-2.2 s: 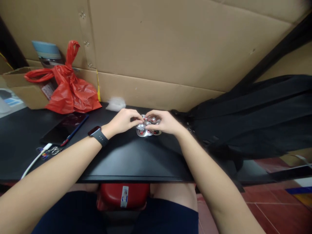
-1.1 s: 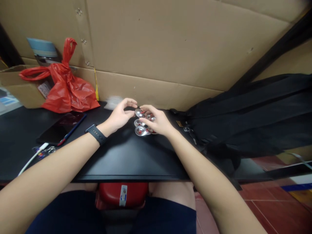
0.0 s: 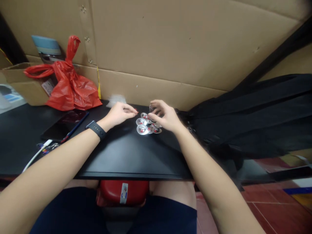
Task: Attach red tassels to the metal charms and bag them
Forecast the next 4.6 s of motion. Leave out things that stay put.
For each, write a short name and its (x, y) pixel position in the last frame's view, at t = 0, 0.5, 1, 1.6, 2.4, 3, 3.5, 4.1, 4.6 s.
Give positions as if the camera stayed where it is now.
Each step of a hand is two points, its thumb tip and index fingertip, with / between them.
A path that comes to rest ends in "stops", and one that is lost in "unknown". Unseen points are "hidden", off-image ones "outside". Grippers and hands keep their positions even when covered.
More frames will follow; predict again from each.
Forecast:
round silver metal disc: (151, 108) (166, 117) (167, 121) (167, 122) (168, 122) hidden hidden hidden hidden
round silver metal disc: (142, 129) (142, 129) (142, 129) (145, 122) (171, 110) (167, 121) (168, 122) hidden hidden
round silver metal disc: (141, 122) (141, 122) (141, 122) (141, 122) (141, 122) (142, 122) (136, 125) (141, 116) (142, 115)
small red tassel: (137, 114) (125, 117) hidden hidden hidden hidden hidden hidden hidden
small red tassel: (142, 130) (142, 130) (142, 130) (143, 121) (125, 115) hidden hidden hidden hidden
small red tassel: hidden hidden hidden hidden (142, 123) hidden hidden (142, 117) (141, 115)
left hand: (137, 115)/(137, 114) (127, 115)/(128, 110) (136, 123)/(139, 121) (140, 122)/(140, 124) (124, 114)/(125, 115) (139, 124)/(143, 125) (135, 124)/(136, 126) (141, 117)/(139, 113) (141, 115)/(141, 113)
right hand: (148, 116)/(150, 105) (165, 122)/(165, 115) (167, 125)/(167, 121) (152, 118)/(153, 111) (166, 116)/(168, 107) (166, 125)/(166, 120) (163, 113)/(162, 110) (138, 124)/(140, 109) (137, 123)/(140, 109)

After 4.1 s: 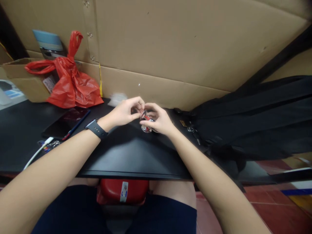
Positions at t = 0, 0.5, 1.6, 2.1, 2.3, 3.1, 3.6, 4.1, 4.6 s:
round silver metal disc: (144, 115) (145, 114) (168, 119) (169, 122) (169, 122) hidden hidden hidden hidden
round silver metal disc: (146, 129) (146, 129) (146, 129) (148, 129) (148, 128) (147, 124) (147, 117) (146, 114) (145, 114)
small red tassel: (145, 116) (144, 114) (132, 116) hidden hidden hidden hidden hidden hidden
small red tassel: hidden hidden (147, 129) hidden hidden hidden hidden (148, 115) (146, 115)
left hand: (143, 116)/(142, 112) (144, 114)/(143, 112) (135, 120)/(138, 117) (150, 132)/(150, 132) (150, 132)/(149, 130) (149, 121)/(148, 122) (144, 114)/(145, 113) (145, 117)/(145, 119) (144, 116)/(144, 118)
right hand: (141, 123)/(142, 108) (139, 122)/(142, 108) (167, 123)/(167, 118) (165, 120)/(165, 117) (163, 116)/(162, 113) (141, 131)/(143, 123) (144, 121)/(146, 116) (144, 120)/(147, 110) (144, 121)/(147, 109)

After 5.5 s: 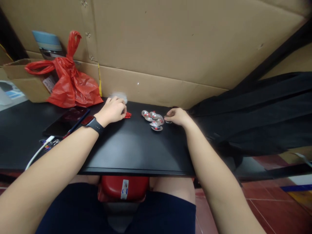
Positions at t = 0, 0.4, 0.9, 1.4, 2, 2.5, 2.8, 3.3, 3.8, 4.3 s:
round silver metal disc: (153, 115) (153, 115) (151, 115) (151, 112) (147, 109) (144, 111) (143, 110) (146, 108) (162, 115) (168, 119)
small red tassel: hidden hidden hidden hidden (142, 106) (146, 113) (146, 112) (138, 110) (127, 114) hidden
left hand: (125, 115)/(124, 115) (125, 113)/(124, 115) (126, 114)/(125, 114) (127, 114)/(126, 115) (142, 114)/(144, 114) (143, 114)/(143, 112) (141, 112)/(142, 113) (133, 110)/(134, 113) (124, 110)/(124, 113) (124, 112)/(122, 114)
right hand: (165, 120)/(167, 116) (164, 119)/(165, 118) (152, 121)/(150, 114) (150, 115)/(151, 110) (143, 114)/(145, 102) (143, 117)/(144, 105) (141, 118)/(143, 105) (144, 114)/(146, 104) (160, 119)/(160, 114) (167, 122)/(165, 118)

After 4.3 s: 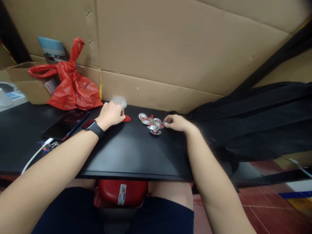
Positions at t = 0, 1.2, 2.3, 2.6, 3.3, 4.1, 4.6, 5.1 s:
round silver metal disc: (157, 122) (157, 117) (144, 115) (146, 115) (166, 121) (167, 123) (167, 124) hidden
round silver metal disc: hidden hidden hidden hidden (157, 122) (157, 121) (160, 116) (148, 113)
small red tassel: hidden hidden (147, 115) (144, 115) (129, 118) hidden hidden hidden
left hand: (123, 115)/(122, 117) (129, 115)/(129, 118) (142, 115)/(143, 116) (142, 116)/(142, 118) (127, 118)/(126, 119) (127, 119)/(127, 118) (127, 118)/(128, 119) (142, 116)/(144, 114)
right hand: (166, 126)/(164, 122) (162, 116)/(159, 116) (142, 123)/(143, 111) (141, 122)/(143, 111) (163, 124)/(164, 119) (157, 123)/(158, 121) (162, 113)/(164, 116) (150, 110)/(153, 115)

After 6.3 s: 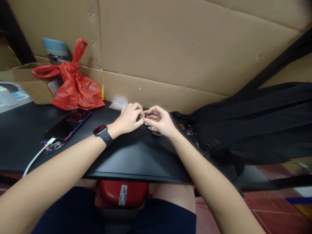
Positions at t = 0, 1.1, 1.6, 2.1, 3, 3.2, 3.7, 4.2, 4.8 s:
round silver metal disc: (146, 118) (168, 123) hidden hidden hidden hidden hidden hidden hidden
round silver metal disc: (153, 120) (153, 120) (154, 120) (144, 113) (159, 109) (169, 121) (169, 123) hidden hidden
round silver metal disc: (147, 121) (147, 121) (147, 121) (147, 121) (147, 121) (147, 121) (147, 121) (149, 120) (143, 115)
small red tassel: (144, 117) (130, 118) hidden hidden hidden hidden hidden hidden hidden
small red tassel: (153, 117) (153, 117) (154, 117) (149, 116) (139, 113) (131, 118) (131, 119) hidden hidden
small red tassel: hidden hidden hidden hidden hidden (147, 120) (147, 120) (145, 118) (143, 114)
left hand: (145, 119)/(143, 120) (129, 118)/(127, 117) (130, 114)/(129, 115) (140, 117)/(142, 114) (136, 114)/(135, 115) (129, 117)/(128, 118) (129, 118)/(129, 118) (133, 117)/(133, 117) (142, 115)/(142, 116)
right hand: (144, 122)/(149, 115) (165, 125)/(166, 122) (156, 119)/(152, 120) (146, 120)/(146, 113) (154, 112)/(158, 108) (165, 121)/(169, 117) (163, 123)/(163, 119) (150, 119)/(145, 118) (141, 122)/(142, 112)

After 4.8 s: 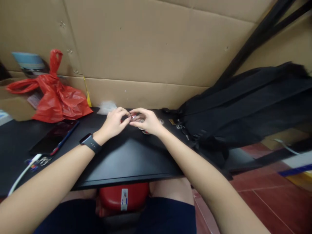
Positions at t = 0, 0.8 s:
round silver metal disc: (132, 118) (158, 120)
small red tassel: (132, 116) (121, 121)
left hand: (132, 118)/(132, 119) (119, 120)/(118, 122)
right hand: (131, 125)/(131, 115) (158, 123)/(157, 119)

